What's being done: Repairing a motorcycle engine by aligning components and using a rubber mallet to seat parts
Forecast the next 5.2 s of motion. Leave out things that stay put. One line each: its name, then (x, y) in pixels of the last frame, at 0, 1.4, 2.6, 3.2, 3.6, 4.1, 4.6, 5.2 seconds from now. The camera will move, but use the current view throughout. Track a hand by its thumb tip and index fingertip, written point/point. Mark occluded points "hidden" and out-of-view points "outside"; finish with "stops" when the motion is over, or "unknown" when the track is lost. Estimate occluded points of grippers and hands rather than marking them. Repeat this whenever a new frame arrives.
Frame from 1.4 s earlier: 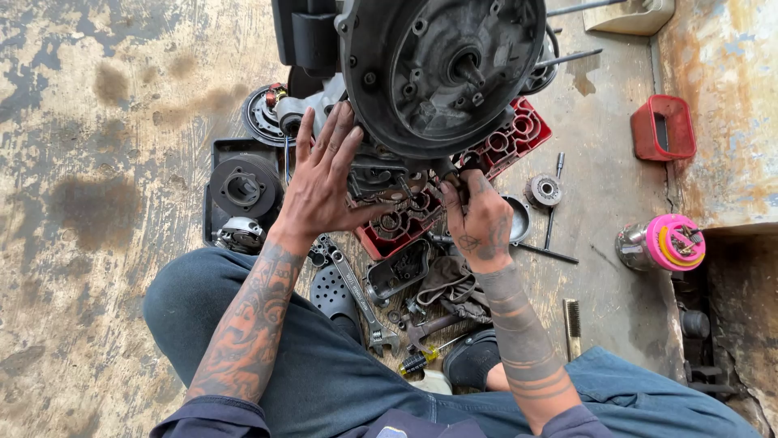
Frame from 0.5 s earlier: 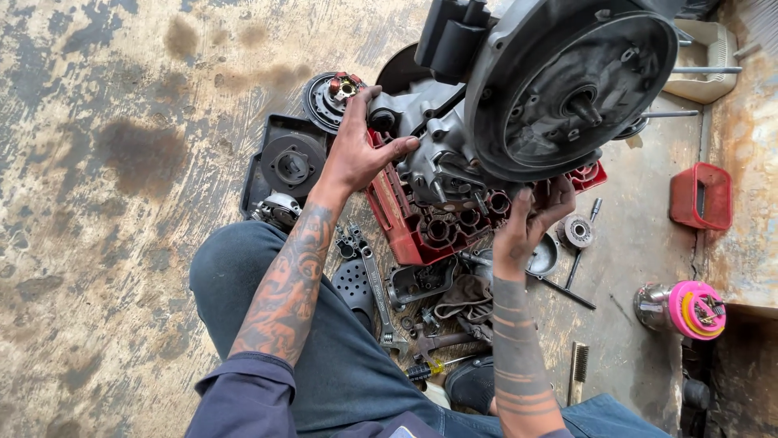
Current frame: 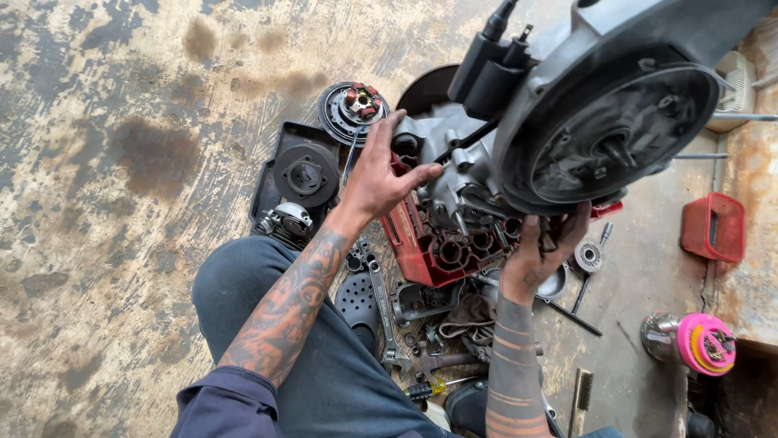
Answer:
grey metal engine crankcase: (571, 134) (576, 117) (584, 139) (541, 129) (543, 130) (567, 126) (569, 132) (574, 125)
left hand: (444, 170)/(407, 109) (448, 200)/(413, 119) (459, 230)/(429, 121) (437, 220)/(436, 133) (441, 232)/(435, 139) (545, 173)/(594, 96) (549, 160)/(571, 110) (591, 157)/(596, 141)
right hand: (532, 210)/(591, 196) (495, 188)/(540, 164) (552, 237)/(598, 210) (588, 313)/(601, 306) (617, 168)/(617, 155) (627, 167)/(647, 150) (643, 162)/(668, 145) (620, 166)/(640, 153)

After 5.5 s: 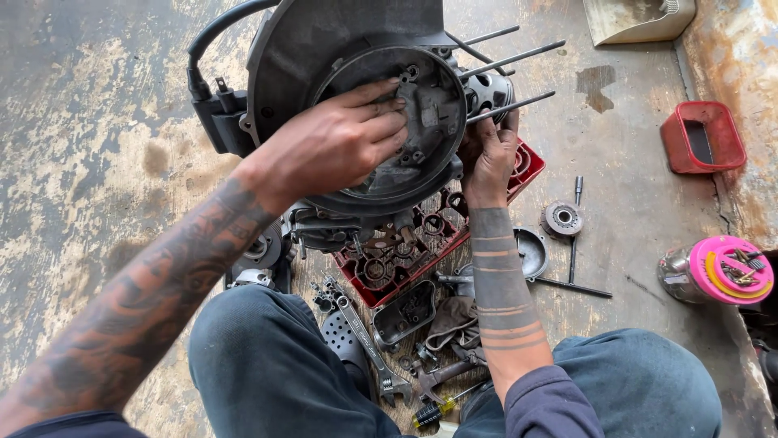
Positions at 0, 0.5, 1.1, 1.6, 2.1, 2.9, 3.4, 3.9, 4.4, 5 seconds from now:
grey metal engine crankcase: (365, 122) (367, 122) (378, 108) (368, 108) (352, 119) (341, 118) (337, 123) (336, 127) (369, 128) (356, 177)
left hand: (389, 139)/(397, 132) (385, 127)/(383, 133) (403, 111)/(401, 112) (388, 105)/(390, 116) (283, 210)/(249, 158) (334, 237)/(287, 164) (334, 239)/(285, 166) (311, 236)/(255, 167) (322, 228)/(271, 163) (297, 239)/(247, 180)
right hand: (485, 118)/(499, 93) (481, 111)/(501, 80) (486, 103)/(493, 79) (476, 102)/(500, 73) (489, 143)/(507, 135) (325, 225)/(327, 210) (310, 229)/(328, 217) (353, 227)/(373, 172) (362, 202)/(384, 171) (594, 307)/(602, 298)

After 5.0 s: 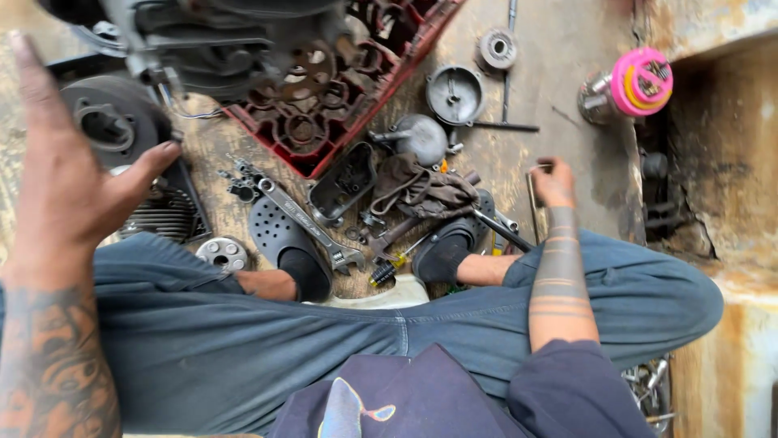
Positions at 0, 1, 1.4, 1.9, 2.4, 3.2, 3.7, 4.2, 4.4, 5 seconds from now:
grey metal engine crankcase: (225, 36) (225, 36) (225, 36) (225, 36) (225, 36) outside outside outside outside outside
black rubber mallet: (486, 220) (486, 220) (486, 220) (503, 193) (506, 171) (551, 45) outside outside (494, 77) (445, 168)
left hand: (168, 146)/(23, 47) (155, 166)/(124, 147) (154, 168)/(126, 144) (159, 160)/(81, 115) (179, 147)/(83, 69) (216, 75)/outside (197, 77)/outside (188, 68)/outside (192, 71)/outside (196, 83)/outside
right hand: (534, 173)/(540, 163) (428, 191)/(415, 180) (503, 203)/(507, 196) (506, 206)/(509, 200) (528, 187)/(535, 180) (498, 138)/(498, 111) outside (461, 8)/(457, 20) (459, 125)/(446, 133) (451, 186)/(455, 186)

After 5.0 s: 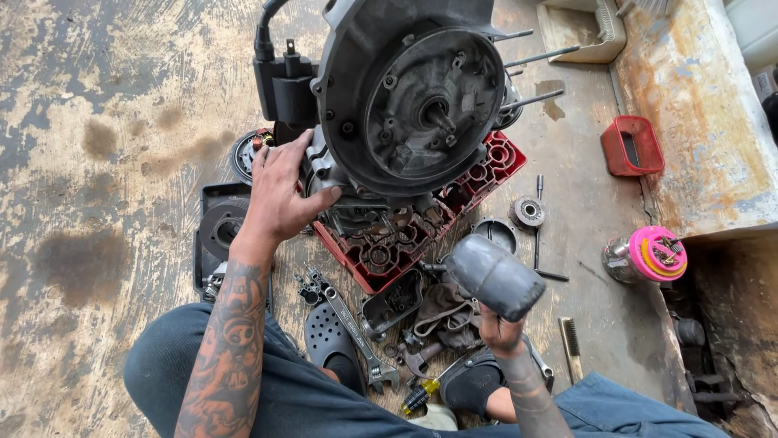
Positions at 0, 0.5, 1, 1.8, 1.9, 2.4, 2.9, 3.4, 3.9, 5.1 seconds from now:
grey metal engine crankcase: (411, 109) (411, 111) (417, 112) (415, 112) (416, 110) (415, 110) (400, 101) (409, 96) (415, 89) (416, 87)
black rubber mallet: (495, 281) (420, 230) (455, 229) (485, 258) (438, 217) (484, 241) (528, 235) (473, 240) (461, 203) (636, 96)
left hand: (338, 195)/(312, 133) (341, 196)/(313, 136) (343, 194)/(314, 135) (343, 194)/(311, 135) (343, 193)/(312, 135) (341, 188)/(308, 132) (317, 193)/(290, 132) (320, 203)/(277, 141) (327, 206)/(267, 147) (326, 201)/(272, 143)
right hand: (497, 297)/(502, 298) (415, 275)/(418, 277) (434, 271)/(435, 278) (444, 271)/(442, 270) (418, 256)/(428, 249) (443, 261)/(446, 261) (477, 266)/(472, 269) (481, 241)/(483, 225) (477, 213)/(474, 185) (606, 122)/(582, 146)

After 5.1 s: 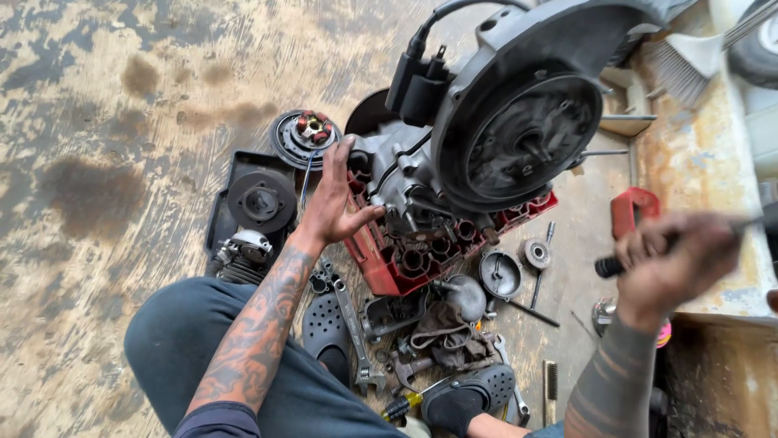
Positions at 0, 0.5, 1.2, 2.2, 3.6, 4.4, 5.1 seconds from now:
grey metal engine crankcase: (504, 134) (507, 141) (504, 140) (500, 133) (501, 132) (494, 128) (482, 134)
black rubber mallet: (748, 224) (546, 323) (650, 421) (644, 363) (546, 282) (468, 240) (530, 270)
right hand: (710, 235)/(665, 244) (497, 347)/(490, 347) (550, 370)/(540, 359) (532, 328)/(511, 323) (482, 349)/(479, 345) (448, 299)/(449, 304) (477, 326)/(471, 313)

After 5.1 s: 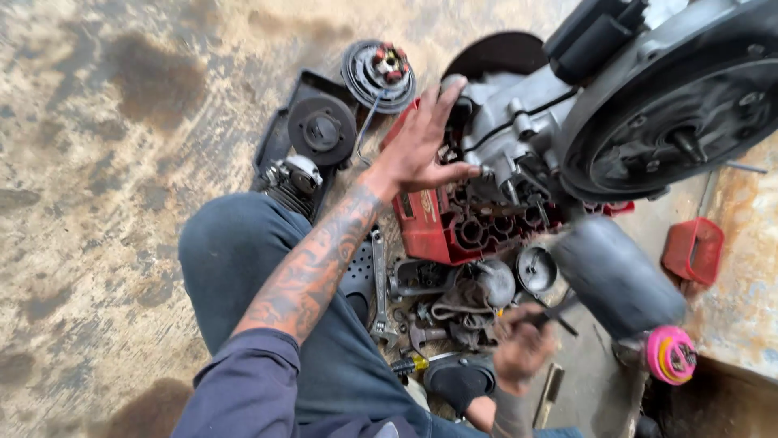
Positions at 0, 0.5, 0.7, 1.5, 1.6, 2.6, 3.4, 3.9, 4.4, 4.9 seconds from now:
grey metal engine crankcase: (638, 122) (652, 131) (637, 130) (628, 130) (633, 136) (635, 133) (634, 126) (639, 116) (639, 124) (630, 127)
black rubber mallet: (608, 282) (700, 344) (723, 345) (640, 254) (698, 339) (703, 340) outside (628, 148) (604, 138) (734, 171)
left hand: (480, 162)/(466, 71) (498, 176)/(502, 75) (531, 187)/(543, 76) (547, 167)/(542, 127) (550, 168)/(542, 126) (543, 159)/(547, 107) (549, 170)/(553, 77) (552, 164)/(546, 87) (549, 166)/(551, 83) (542, 169)/(553, 95)
right hand: (528, 318)/(522, 302) (595, 358)/(568, 352) (620, 357)/(585, 341) (571, 295)/(533, 295) (597, 333)/(560, 316) (597, 335)/(564, 317) (641, 298)/(620, 286) (691, 255)/(638, 227) (585, 233)/(583, 243) (662, 263)/(627, 277)

